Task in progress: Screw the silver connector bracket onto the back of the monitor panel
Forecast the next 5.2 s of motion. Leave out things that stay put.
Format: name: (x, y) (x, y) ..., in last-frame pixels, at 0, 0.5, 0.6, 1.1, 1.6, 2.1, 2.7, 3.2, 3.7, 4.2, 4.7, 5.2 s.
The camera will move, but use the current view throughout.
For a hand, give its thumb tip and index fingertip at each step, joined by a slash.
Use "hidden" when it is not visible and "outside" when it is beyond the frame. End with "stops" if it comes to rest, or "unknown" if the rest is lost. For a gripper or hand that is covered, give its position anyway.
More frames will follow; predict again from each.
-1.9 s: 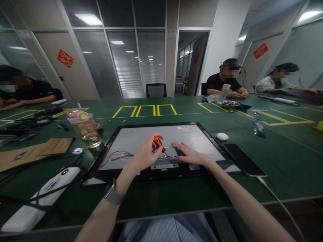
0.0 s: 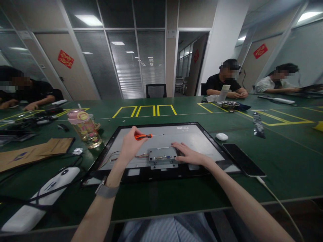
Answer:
orange and black screwdriver: (146, 136) (137, 145) (137, 146) (129, 149) stops
silver connector bracket: (164, 158) (164, 158) (164, 158) (164, 158) (164, 158) (164, 156) (163, 152) (163, 151) (163, 156) stops
left hand: (147, 138)/(141, 136) (134, 147)/(134, 146) (132, 149)/(133, 149) (153, 165)/(155, 149) (153, 163)/(154, 150) (153, 160)/(155, 147) (154, 155)/(157, 144) (154, 156)/(155, 144) (152, 162)/(154, 149) (152, 163)/(153, 149) (152, 163)/(153, 150) (152, 164)/(155, 151)

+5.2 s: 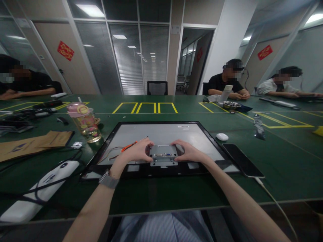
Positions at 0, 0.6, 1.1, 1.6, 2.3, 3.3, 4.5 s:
orange and black screwdriver: (133, 144) (135, 144) (138, 134) (167, 146) (184, 134) (182, 141) (174, 141)
left hand: (152, 161)/(154, 148) (134, 149)/(130, 147) (138, 137)/(139, 137) (172, 149)/(168, 145) (154, 143)/(155, 142) stops
right hand: (175, 160)/(170, 146) (175, 160)/(170, 145) (174, 148)/(171, 139) (172, 146)/(165, 143) (191, 132)/(194, 119) (181, 140)/(184, 129) (173, 133)/(169, 130)

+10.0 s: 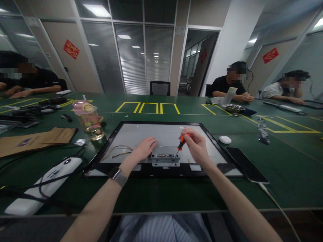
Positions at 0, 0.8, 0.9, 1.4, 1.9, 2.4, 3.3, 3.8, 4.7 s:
orange and black screwdriver: (181, 144) (181, 145) (180, 145) (181, 145) (181, 144) (181, 143) (180, 143) (179, 143) (171, 146)
right hand: (184, 136)/(183, 136) (187, 135)/(183, 137) (185, 136)/(181, 137) (185, 136)/(183, 137) (185, 136)/(181, 137) (184, 134)/(181, 132) (185, 136)/(179, 128) (182, 139)/(181, 129) (174, 143)/(175, 136)

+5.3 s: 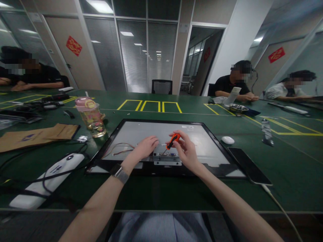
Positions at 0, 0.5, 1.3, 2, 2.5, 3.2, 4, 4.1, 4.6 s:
right hand: (174, 142)/(173, 134) (169, 140)/(167, 131) (168, 139)/(166, 133) (173, 136)/(166, 130) (173, 135)/(171, 134) (175, 134)/(168, 129) (172, 139)/(171, 137) (175, 135)/(171, 136) (172, 138)/(167, 134)

